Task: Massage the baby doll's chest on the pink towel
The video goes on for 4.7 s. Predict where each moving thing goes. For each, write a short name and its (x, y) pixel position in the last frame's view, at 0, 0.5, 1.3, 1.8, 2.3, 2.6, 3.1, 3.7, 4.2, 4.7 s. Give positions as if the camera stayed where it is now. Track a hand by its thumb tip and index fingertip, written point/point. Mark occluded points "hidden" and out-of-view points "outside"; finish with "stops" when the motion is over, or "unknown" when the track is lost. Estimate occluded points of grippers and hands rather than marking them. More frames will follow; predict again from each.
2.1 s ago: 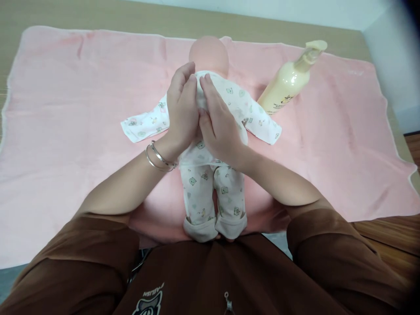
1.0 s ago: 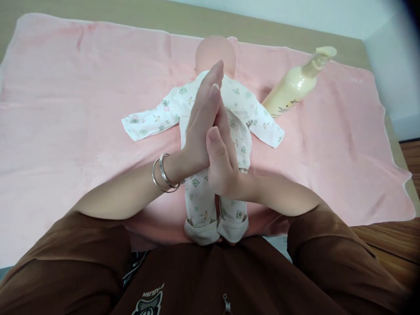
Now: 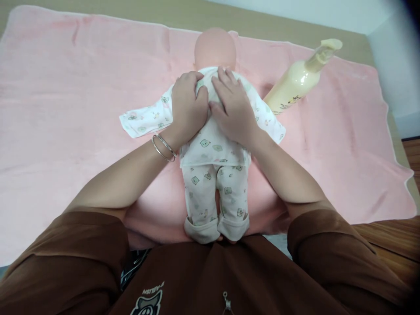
left hand: (205, 86)/(206, 82) (203, 89)/(207, 85) (202, 90)/(208, 85) (200, 90)/(206, 82) (211, 104)/(213, 84) (208, 86)/(205, 75) (222, 103)/(215, 83) (217, 106)/(219, 92) (208, 93)/(215, 88) (206, 83)/(207, 92)
right hand: (214, 101)/(211, 79) (216, 103)/(209, 81) (211, 110)/(209, 83) (215, 104)/(210, 79) (215, 97)/(222, 72) (212, 101)/(220, 77) (221, 90)/(229, 71) (221, 93)/(229, 71) (219, 109)/(218, 81) (211, 116)/(217, 83)

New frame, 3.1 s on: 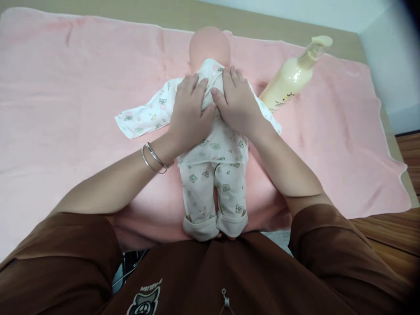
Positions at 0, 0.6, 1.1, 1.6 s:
left hand: (218, 101)/(211, 82) (213, 105)/(215, 90) (204, 92)/(210, 87) (201, 82)/(203, 91)
right hand: (216, 88)/(224, 70) (217, 91)/(224, 70) (215, 108)/(213, 80) (207, 115)/(212, 82)

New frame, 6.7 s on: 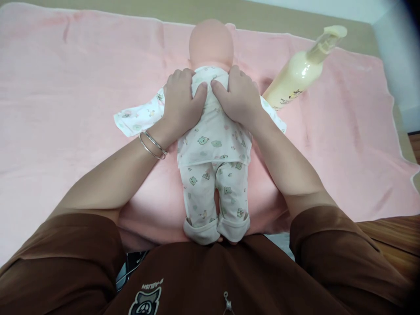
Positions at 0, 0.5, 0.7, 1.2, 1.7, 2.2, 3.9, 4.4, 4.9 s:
left hand: (207, 83)/(201, 82) (209, 90)/(205, 94) (208, 98)/(210, 102) (210, 90)/(211, 88) (208, 89)/(212, 93) (220, 106)/(221, 90) (201, 94)/(203, 99) (203, 90)/(207, 94) (204, 80)/(203, 85)
right hand: (216, 80)/(224, 84) (216, 80)/(225, 85) (218, 80)/(225, 86) (212, 99)/(217, 94) (209, 96)/(212, 81) (220, 75)/(223, 90) (214, 86)/(225, 93) (218, 87)/(223, 95) (212, 91)/(215, 88)

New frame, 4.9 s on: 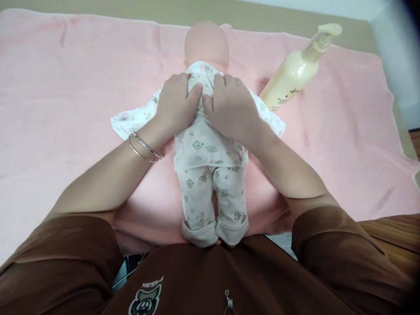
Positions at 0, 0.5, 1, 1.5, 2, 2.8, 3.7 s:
left hand: (199, 81)/(200, 86) (198, 77)/(193, 84) (197, 84)/(198, 82) (194, 86)/(199, 85) (195, 85)/(197, 81) (185, 74)/(182, 69) outside
right hand: (208, 92)/(211, 89) (208, 82)/(220, 86) (210, 99)/(204, 64) (209, 103)/(203, 76) (209, 101)/(199, 74) (213, 143)/(199, 108) outside

